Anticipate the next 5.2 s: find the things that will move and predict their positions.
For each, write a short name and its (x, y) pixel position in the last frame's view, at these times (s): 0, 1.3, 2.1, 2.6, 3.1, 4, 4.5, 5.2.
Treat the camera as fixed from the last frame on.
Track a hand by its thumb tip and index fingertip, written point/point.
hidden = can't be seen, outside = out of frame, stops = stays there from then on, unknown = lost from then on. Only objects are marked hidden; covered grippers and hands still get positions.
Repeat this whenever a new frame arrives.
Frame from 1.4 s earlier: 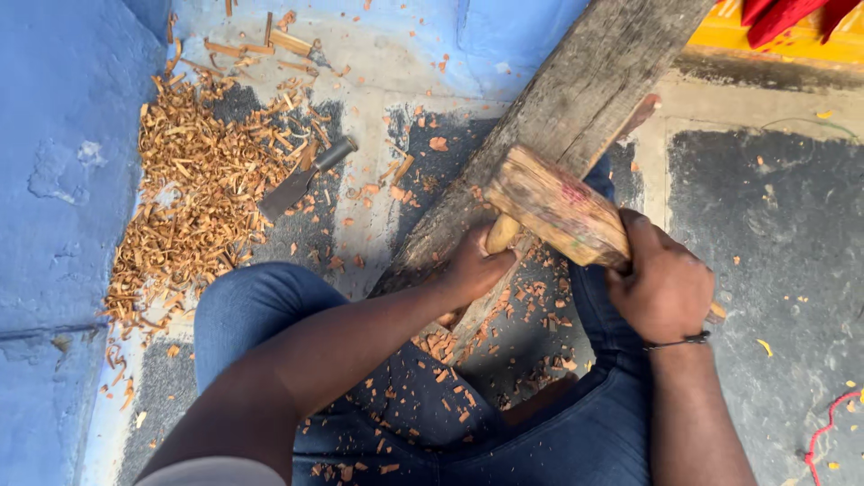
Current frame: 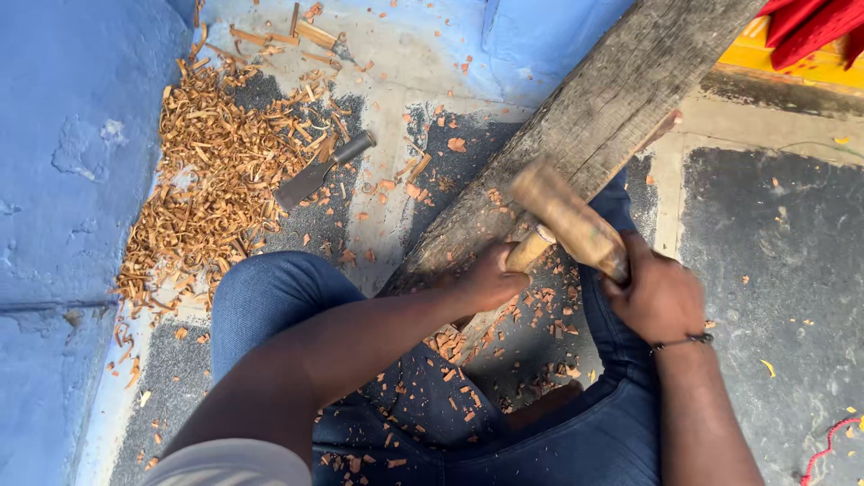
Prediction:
wooden mallet: (591, 243) (675, 189) (574, 222) (534, 231) (512, 239) stops
wooden-handled chisel: (516, 263) (511, 247) (512, 260) (474, 149) (514, 200) (482, 175) (384, 101) (448, 143)
left hand: (528, 281)/(535, 266) (534, 261)/(536, 245) (519, 278)/(518, 250) (505, 168)/(499, 162) (535, 203)/(537, 200) (518, 166)/(510, 167) (415, 87)/(404, 91) (475, 147)/(464, 140)
right hand: (606, 272)/(632, 234) (607, 249)/(645, 224) (587, 263)/(609, 212) (537, 264)/(554, 221) (516, 238)/(557, 174) (470, 351)/(475, 328) (392, 308)/(381, 266) (466, 412)/(459, 391)

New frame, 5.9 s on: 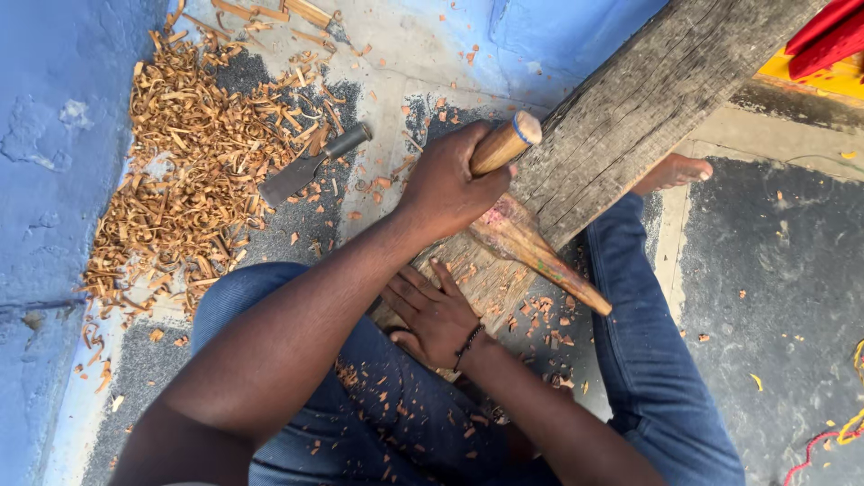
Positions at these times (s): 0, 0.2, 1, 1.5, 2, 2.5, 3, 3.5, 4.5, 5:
wooden mallet: (529, 246) (529, 246) (529, 246) (529, 246) (514, 229) (604, 205) (641, 319) (499, 297) (647, 323) (597, 314)
wooden-handled chisel: (486, 158) (477, 144) (450, 201) (448, 208) (485, 222) (513, 218) (466, 235) (446, 215) (489, 250) (477, 241)
left hand: (512, 169)/(493, 163) (498, 163)/(488, 142) (457, 222)/(461, 191) (459, 229)/(453, 204) (470, 248)/(475, 226) (498, 251)/(496, 246) (442, 255)/(450, 256) (446, 230)/(457, 224) (477, 272)/(486, 273) (452, 270)/(461, 265)
right hand: (393, 336)/(384, 284) (394, 324)/(409, 257) (455, 328)/(502, 281) (487, 334)/(514, 304) (517, 282)/(553, 253) (603, 291)/(602, 306) (595, 318)/(596, 312) (476, 322)/(481, 317) (660, 345)/(625, 289) (597, 312)/(582, 290)

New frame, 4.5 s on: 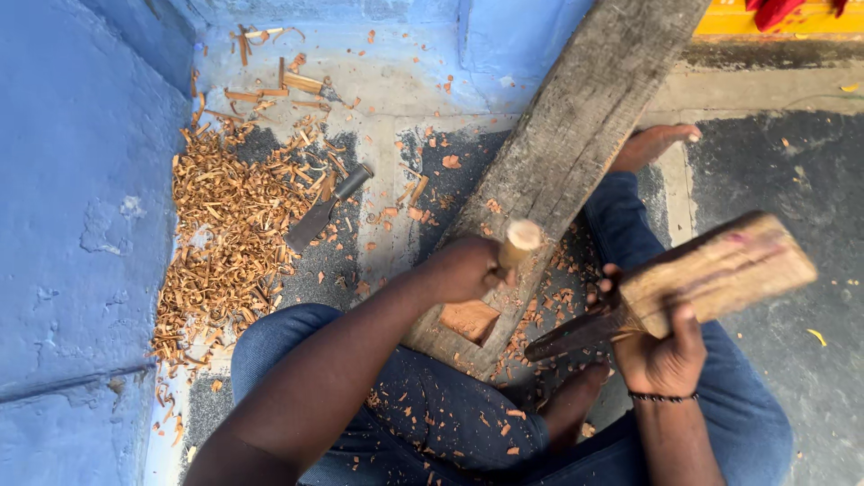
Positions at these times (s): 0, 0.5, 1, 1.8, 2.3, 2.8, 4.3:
wooden mallet: (675, 290) (629, 298) (597, 308) (569, 315) (733, 318) (610, 272) (709, 244)
wooden-handled chisel: (508, 259) (495, 254) (495, 245) (487, 259) (479, 280) (490, 279) (489, 281)
left hand: (502, 283)/(510, 282) (478, 286)/(485, 280) (475, 291)/(482, 282) (476, 292)/(476, 290) (464, 304)/(472, 296) stops
right hand: (692, 309)/(646, 264) (627, 294)/(609, 277) (598, 292)/(582, 286) (564, 306)/(557, 300) (634, 336)/(682, 280) (551, 294)/(572, 246) (603, 278)/(643, 225)

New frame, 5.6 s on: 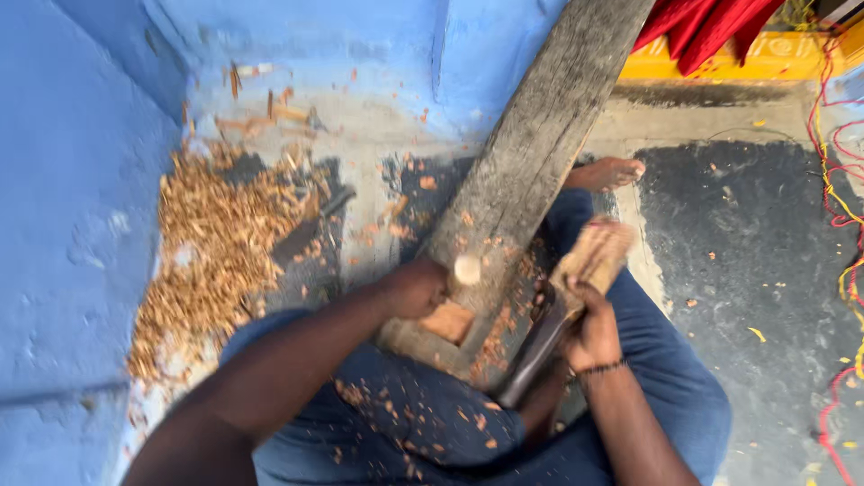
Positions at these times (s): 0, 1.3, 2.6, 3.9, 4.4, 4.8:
wooden mallet: (574, 290) (627, 294) (574, 285) (624, 282) (666, 269) (670, 300)
right hand: (569, 288)/(559, 279) (658, 310)/(639, 257) (546, 300)/(600, 255) (562, 308)/(570, 296) (587, 298)/(591, 282) (596, 325)/(624, 315)

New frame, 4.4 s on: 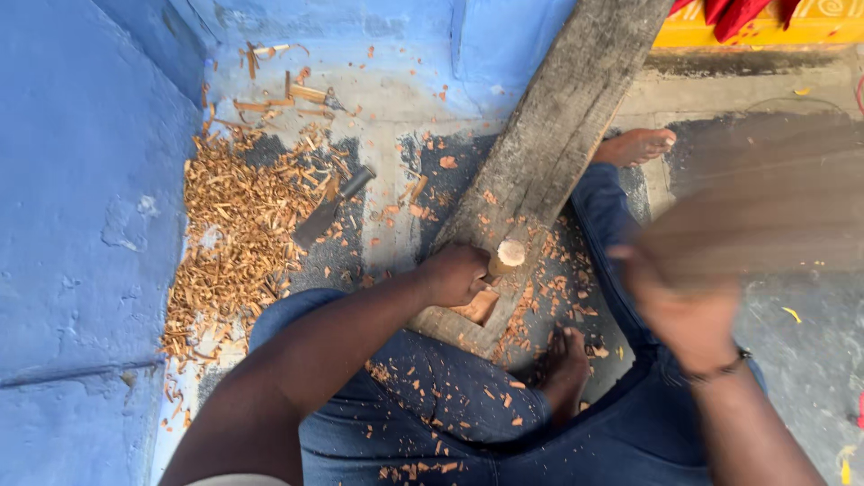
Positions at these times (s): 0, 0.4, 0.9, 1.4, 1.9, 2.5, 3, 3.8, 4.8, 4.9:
wooden mallet: (729, 229) (731, 263) (743, 252) outside (594, 325) (840, 271) (845, 331) (796, 305) (831, 310) outside
wooden-handled chisel: (498, 266) (493, 246) (505, 280) (507, 261) (511, 268) (516, 277) (515, 262) (515, 257) (515, 259) (516, 269)
left hand: (479, 286)/(488, 280) (486, 281)/(487, 275) (485, 291)/(492, 283) (492, 290)/(494, 282) (492, 305)/(497, 284) (493, 297)/(499, 289) stops
right hand: (634, 265)/(639, 246) (644, 293)/(675, 282) (639, 280)/(650, 265) (724, 299)/(745, 297) (623, 342)/(638, 318) (704, 284)/(710, 264) (736, 300)/(753, 298) (708, 313)/(732, 311) (751, 294)/(769, 291) (738, 254)/(762, 243)

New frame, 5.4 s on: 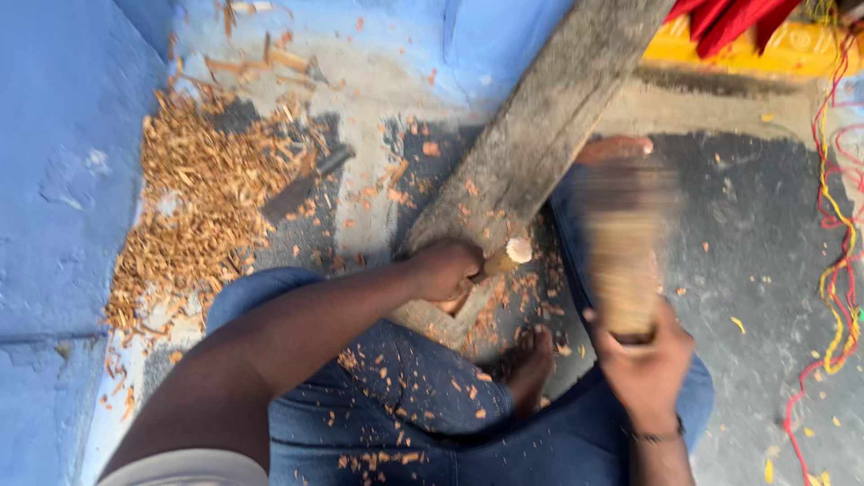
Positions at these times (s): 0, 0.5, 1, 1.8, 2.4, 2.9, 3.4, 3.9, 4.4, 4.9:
wooden mallet: (628, 270) (786, 263) (764, 278) (744, 237) (635, 264) (804, 271) (785, 301) (573, 242) (773, 220) (792, 324)
wooden-handled chisel: (497, 263) (497, 257) (493, 246) (493, 251) (495, 243) (492, 248) (487, 239) (483, 239) (492, 248) (486, 256)
right hand: (600, 315)/(630, 308) (651, 271)/(680, 249) (659, 300)/(673, 304) (640, 285)/(652, 286) (584, 328)/(604, 325) (704, 275)/(707, 285) (695, 261)/(697, 268) (582, 304)/(608, 291) (659, 243)/(669, 255) (727, 308)/(724, 318)

